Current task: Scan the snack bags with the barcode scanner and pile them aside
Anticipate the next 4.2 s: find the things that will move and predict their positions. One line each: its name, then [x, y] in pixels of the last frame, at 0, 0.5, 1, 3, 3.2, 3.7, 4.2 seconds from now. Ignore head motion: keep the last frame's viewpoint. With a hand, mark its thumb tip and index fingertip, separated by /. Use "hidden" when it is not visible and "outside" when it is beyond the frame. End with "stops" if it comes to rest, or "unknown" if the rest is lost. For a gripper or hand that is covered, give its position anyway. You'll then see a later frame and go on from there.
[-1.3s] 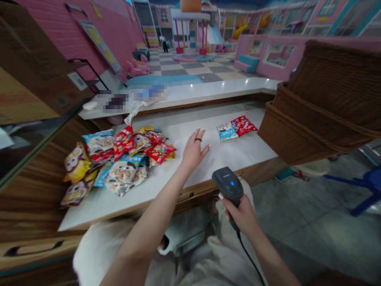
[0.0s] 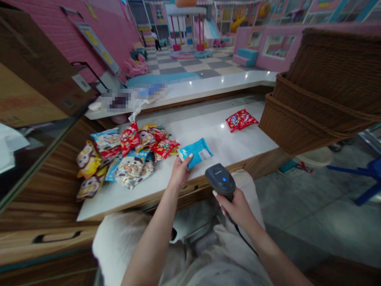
dark gray barcode scanner: [221, 182] [222, 180] [222, 180] [246, 173] [241, 175] [238, 183] [226, 187]
light blue snack bag: [195, 153] [195, 153] [189, 151] [120, 135] stops
red snack bag: [235, 122] [235, 122] [235, 122] [221, 132] [215, 142] [213, 146] [194, 158]
red snack bag: [246, 118] [246, 118] [246, 118] [236, 127] [231, 135] [228, 140] [228, 140]
left hand: [193, 153]/[189, 151] [193, 154]/[189, 152] [188, 156]/[184, 151] [242, 135]/[241, 133] [237, 145]/[238, 136] [213, 158]/[211, 141] [188, 155]/[188, 154]
right hand: [215, 194]/[221, 200] [215, 194]/[222, 202] [213, 193]/[222, 202] [237, 180]/[243, 190] [232, 184]/[239, 193] [231, 196]/[239, 205] [218, 201]/[225, 209]

